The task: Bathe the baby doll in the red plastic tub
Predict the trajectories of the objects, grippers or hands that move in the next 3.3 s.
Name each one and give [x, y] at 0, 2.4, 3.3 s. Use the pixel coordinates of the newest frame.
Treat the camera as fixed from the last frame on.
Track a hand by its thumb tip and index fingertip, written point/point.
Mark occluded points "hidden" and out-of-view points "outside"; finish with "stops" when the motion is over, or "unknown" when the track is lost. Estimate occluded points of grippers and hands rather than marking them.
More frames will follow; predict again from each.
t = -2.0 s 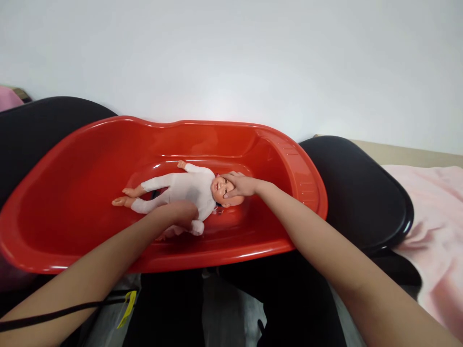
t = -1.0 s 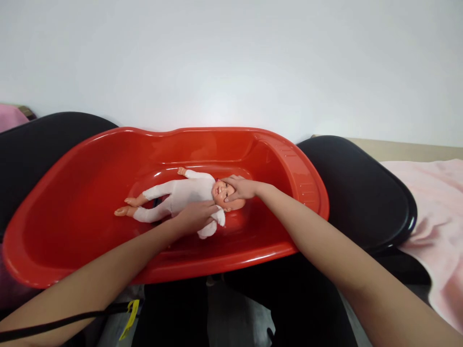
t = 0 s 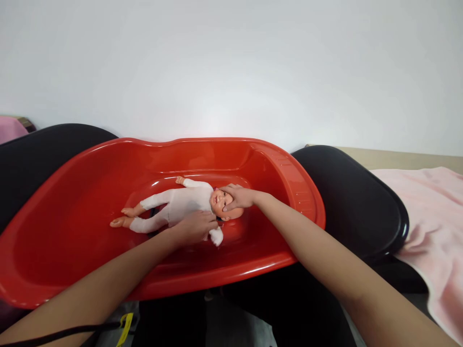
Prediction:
small white washcloth: [216, 235] [213, 213] [216, 225]
left hand: [210, 231]/[215, 233] [209, 216]/[212, 215] [207, 229]/[220, 225]

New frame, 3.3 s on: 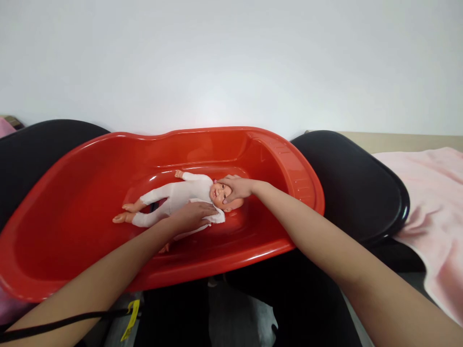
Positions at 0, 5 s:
small white washcloth: [216, 216] [158, 184]
left hand: [208, 220]/[220, 216] [157, 180]/[155, 181]

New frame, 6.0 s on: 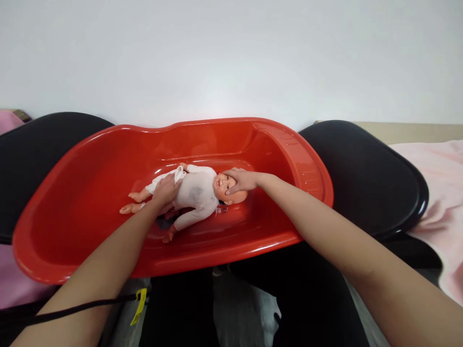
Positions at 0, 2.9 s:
left hand: [180, 177]/[179, 171] [170, 182]/[163, 173]

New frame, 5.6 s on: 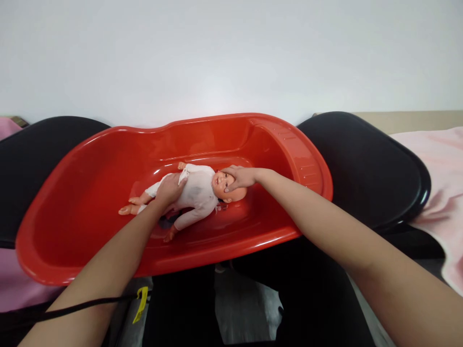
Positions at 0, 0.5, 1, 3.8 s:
small white washcloth: [182, 178] [158, 184] [207, 190] [231, 223]
left hand: [187, 176]/[187, 176] [164, 180]/[159, 184] [211, 190]/[208, 191] [218, 218]/[227, 196]
right hand: [225, 194]/[218, 175] [226, 194]/[218, 175] [226, 196]/[218, 176] [243, 234]/[233, 233]

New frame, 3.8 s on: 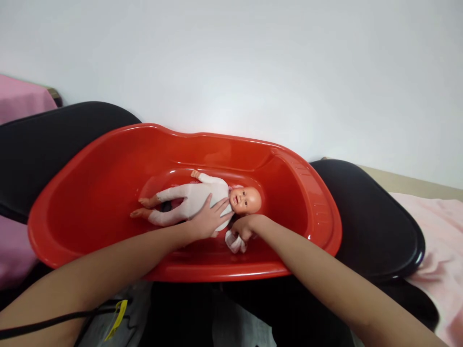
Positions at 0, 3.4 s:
baby doll in white bodysuit: [197, 200] [197, 181]
small white washcloth: [235, 241] [207, 207]
left hand: [219, 233]/[233, 213] [196, 180]/[201, 176]
right hand: [246, 256]/[236, 252] [203, 216]/[205, 216]

